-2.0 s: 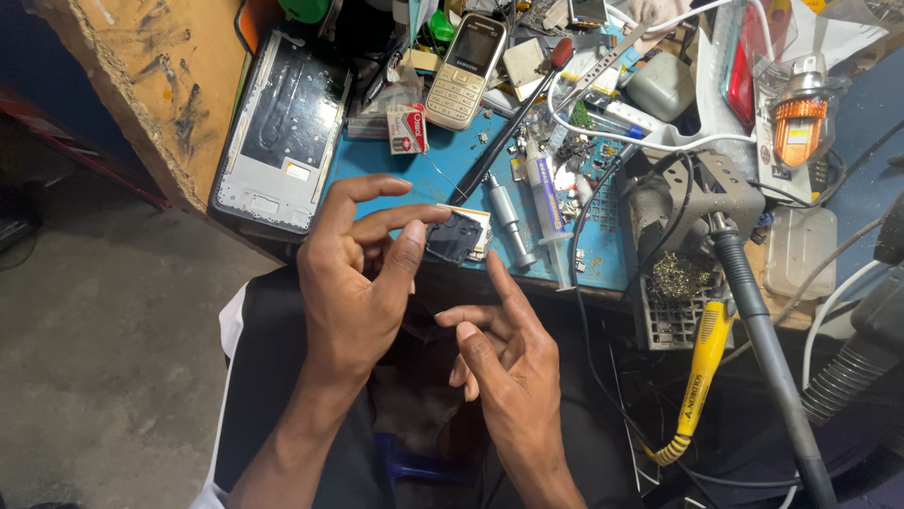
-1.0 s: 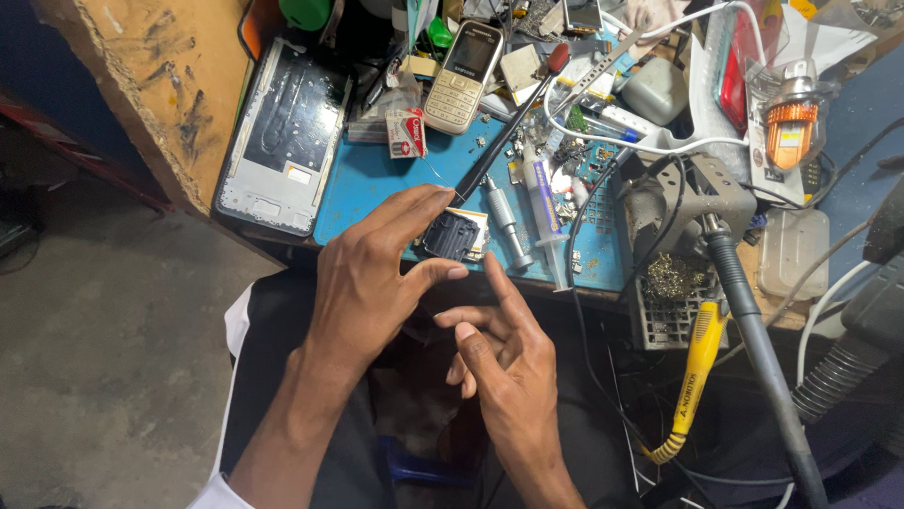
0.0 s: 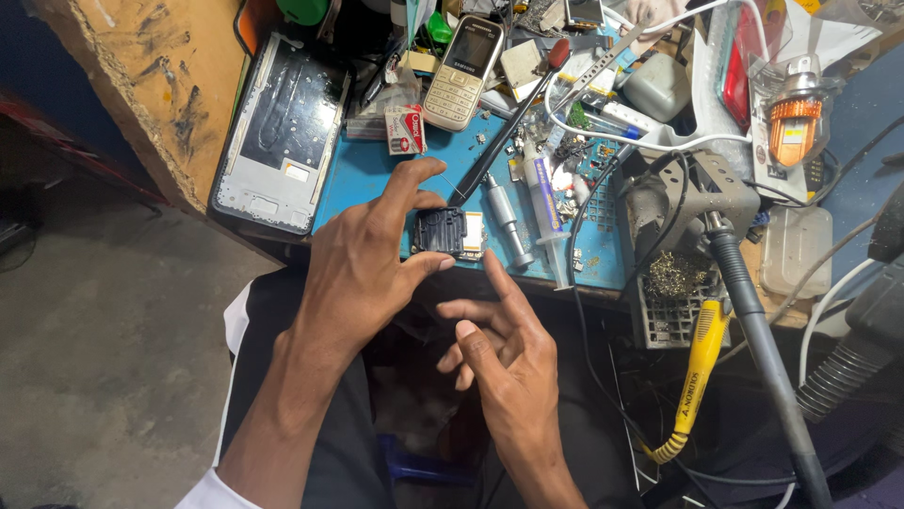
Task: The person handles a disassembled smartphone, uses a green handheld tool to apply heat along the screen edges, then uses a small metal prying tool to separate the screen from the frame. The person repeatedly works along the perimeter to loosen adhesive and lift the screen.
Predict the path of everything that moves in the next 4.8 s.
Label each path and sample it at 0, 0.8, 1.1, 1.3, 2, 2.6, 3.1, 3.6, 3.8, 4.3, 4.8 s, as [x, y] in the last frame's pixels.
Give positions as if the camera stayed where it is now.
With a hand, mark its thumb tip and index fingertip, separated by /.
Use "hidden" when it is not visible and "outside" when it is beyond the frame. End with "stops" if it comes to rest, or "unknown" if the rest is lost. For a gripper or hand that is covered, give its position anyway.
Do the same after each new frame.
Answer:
small black casing with battery and orange ribbon cable: [449, 233] [455, 234] [455, 238] [454, 244] [427, 275] [420, 276] [399, 257] [396, 252] [388, 244] [403, 230] [411, 221]
left hand: [452, 265]/[435, 165] [460, 259]/[395, 153] [465, 264]/[391, 165] [460, 274]/[398, 176] [415, 287]/[406, 247] [407, 288]/[400, 258] [385, 267]/[372, 237] [384, 262]/[371, 238] [377, 255]/[369, 233] [398, 247]/[384, 226] [411, 244]/[398, 226]
right hand: [460, 322]/[490, 256] [479, 287]/[486, 265] [478, 267]/[475, 255] [477, 265]/[477, 256] [443, 293]/[449, 276] [440, 291]/[448, 265] [457, 245]/[462, 228] [455, 246]/[462, 241] [456, 248]/[461, 249] [422, 246]/[430, 249] [427, 247]/[433, 234]

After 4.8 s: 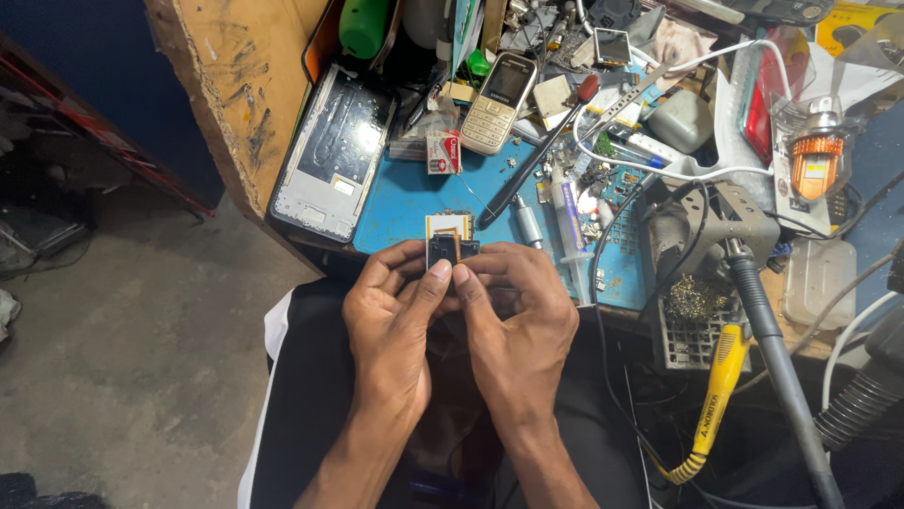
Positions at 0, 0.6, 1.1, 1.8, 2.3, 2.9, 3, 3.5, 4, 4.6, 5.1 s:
small black casing with battery and orange ribbon cable: [448, 245] [471, 236] [512, 178] [510, 102] [503, 97] stops
disassembled smartphone with blue back: [333, 156] [333, 156] [333, 156] [333, 156] [333, 156] [333, 156] [333, 156] [333, 156] [333, 156] [375, 173] [390, 184]
left hand: [445, 266]/[432, 248] [453, 255]/[451, 233] [472, 206]/[478, 177] [480, 162]/[468, 124] [484, 167]/[470, 124] [449, 175]/[445, 141] [439, 176]/[431, 142] [342, 226]/[336, 216] [346, 230]/[299, 227] [386, 242]/[354, 222] [295, 254]/[356, 234]
right hand: [461, 270]/[467, 258] [477, 264]/[497, 253] [524, 200]/[552, 177] [528, 107]/[541, 90] [533, 102]/[544, 83] [533, 99]/[562, 68] [548, 85]/[578, 68] [396, 218]/[397, 198] [396, 239]/[394, 208] [410, 217]/[432, 170] [429, 236]/[442, 177]

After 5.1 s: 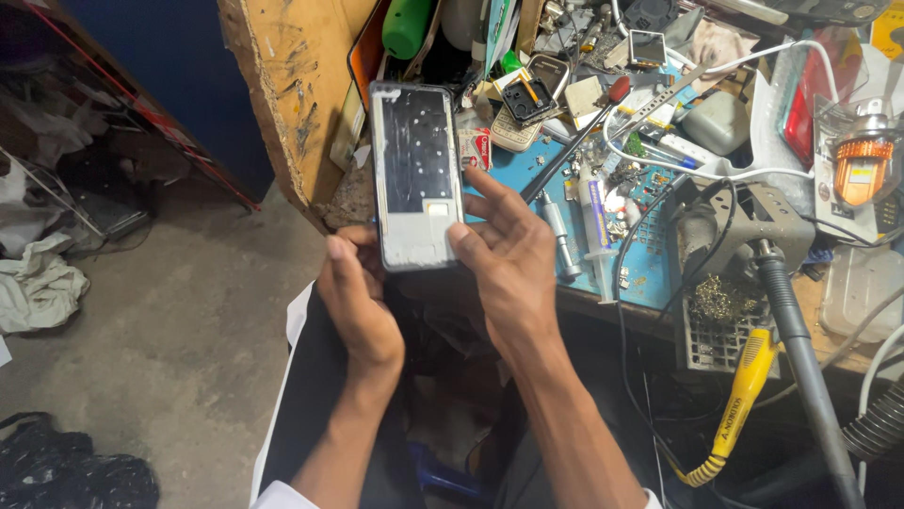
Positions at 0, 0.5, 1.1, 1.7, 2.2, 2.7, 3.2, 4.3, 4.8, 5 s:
disassembled smartphone with blue back: [417, 177] [421, 227] [433, 227] [435, 228] [435, 231] [432, 232] [432, 231] [413, 231] [412, 231] [422, 249]
green handheld tool with metal rod: [407, 23] [407, 23] [407, 23] [413, 1] outside outside outside [430, 85] [535, 241] [536, 304]
left hand: [324, 240]/[382, 226] [384, 198]/[445, 173] [400, 203]/[460, 176] [407, 214]/[448, 206] [404, 215]/[435, 204] [405, 211]/[440, 201] [404, 207]/[465, 203] [392, 216]/[428, 185] [393, 209]/[437, 180] [407, 236]/[441, 196]
right hand: [452, 228]/[468, 172] [479, 249]/[478, 220] outside [415, 43]/outside [400, 50]/outside [432, 50]/outside [436, 52]/outside [427, 136]/[460, 89] [583, 284]/[592, 252] [600, 341]/[577, 294]

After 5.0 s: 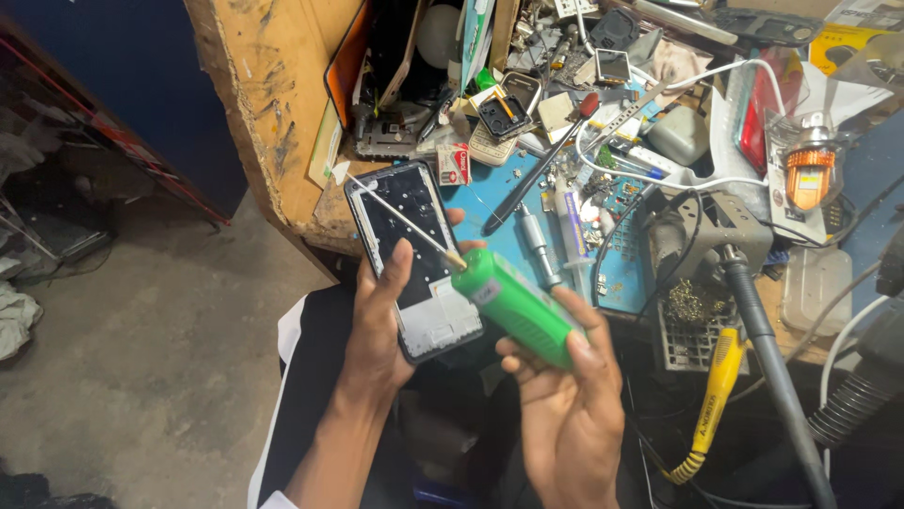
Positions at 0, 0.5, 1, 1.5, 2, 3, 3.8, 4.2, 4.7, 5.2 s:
disassembled smartphone with blue back: [414, 260] [438, 293] [451, 303] [414, 305] [435, 310] [425, 305] stops
green handheld tool with metal rod: [521, 310] [495, 386] [544, 368] [529, 391] [485, 454] [507, 418] [511, 414] stops
left hand: [398, 248]/[428, 208] [445, 303]/[467, 246] [451, 286]/[480, 256] [369, 281]/[431, 246] [366, 287]/[453, 253] [361, 268]/[458, 256] [364, 271]/[458, 261] [368, 266]/[468, 261] [368, 269]/[455, 256] [370, 269]/[456, 256]
right hand: [583, 343]/[559, 299] [556, 420]/[518, 370] [562, 398]/[565, 346] [637, 409]/[547, 363] [492, 426]/[458, 380] [516, 445]/[511, 322] [548, 425]/[518, 321] [534, 422]/[526, 316] [524, 430]/[526, 316] [514, 430]/[526, 317]

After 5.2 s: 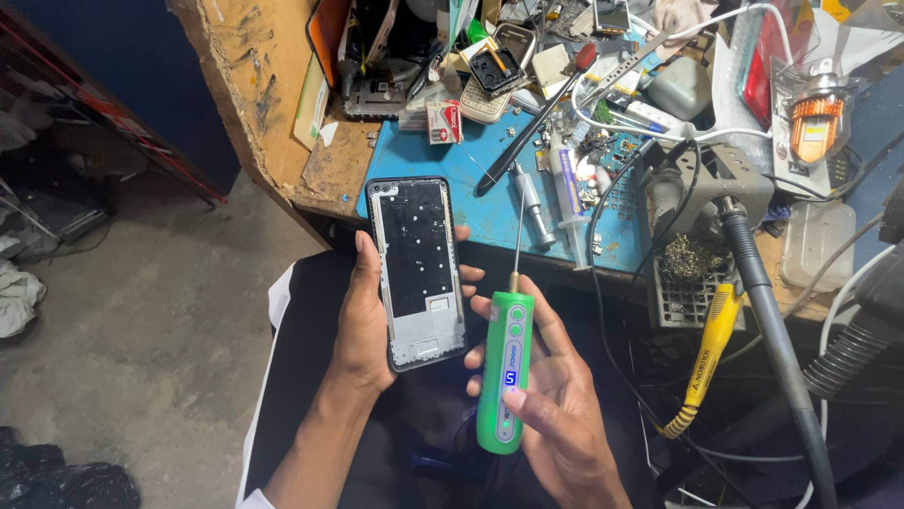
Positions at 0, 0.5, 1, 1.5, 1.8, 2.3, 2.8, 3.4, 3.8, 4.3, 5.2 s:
green handheld tool with metal rod: [506, 372] [503, 375] [504, 374] [506, 375] [505, 374] [506, 375] [507, 374] [506, 372] [505, 373] [517, 375] [524, 394]
right hand: [504, 392]/[518, 283] [505, 394]/[513, 285] [506, 394]/[514, 284] [505, 394]/[516, 284] [508, 394]/[516, 284] [507, 394]/[516, 284] [507, 391]/[517, 283] [504, 392]/[517, 283] [501, 389]/[514, 283] [533, 356]/[521, 285] [547, 349]/[501, 323]

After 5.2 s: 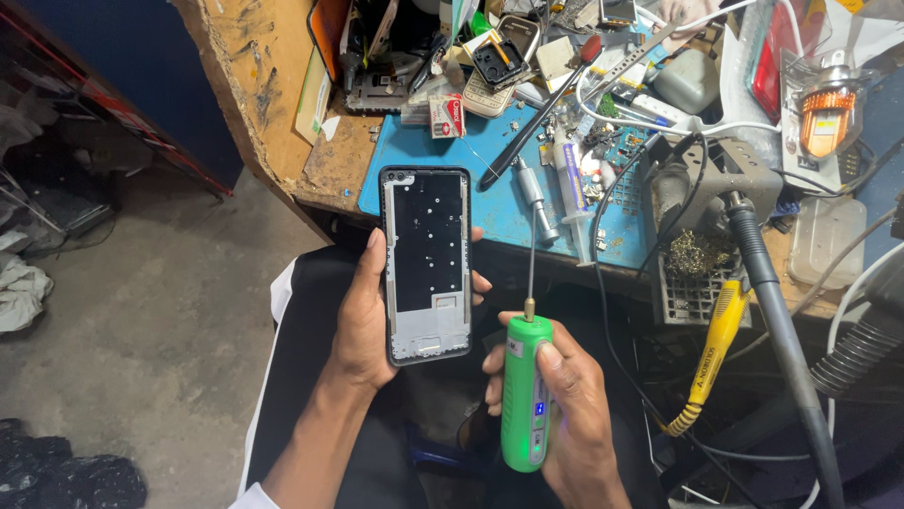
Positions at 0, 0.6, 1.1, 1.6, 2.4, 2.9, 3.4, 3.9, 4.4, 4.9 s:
disassembled smartphone with blue back: [427, 266] [426, 265] [426, 266] [427, 266] [443, 273] [485, 294] [474, 311] [428, 290] [396, 275] [396, 277]
green handheld tool with metal rod: [527, 392] [528, 375] [537, 345] [537, 334] [516, 387] [510, 383] [526, 378] [524, 367] [467, 191] [439, 166]
left hand: [372, 228]/[457, 215] [380, 235]/[451, 217] [394, 239]/[454, 224] [382, 252]/[456, 222] [387, 239]/[471, 229] [527, 311]/[456, 226] [474, 281]/[447, 249] [414, 258]/[394, 232] [375, 250]/[351, 234] [379, 250]/[355, 233]
right hand: [550, 347]/[504, 320] [554, 357]/[524, 303] [541, 392]/[552, 321] [558, 361]/[557, 328] [544, 358]/[510, 321] [483, 367]/[496, 322] [482, 367]/[515, 323] [503, 343]/[516, 292] [449, 211]/[466, 162] [425, 188]/[437, 129]

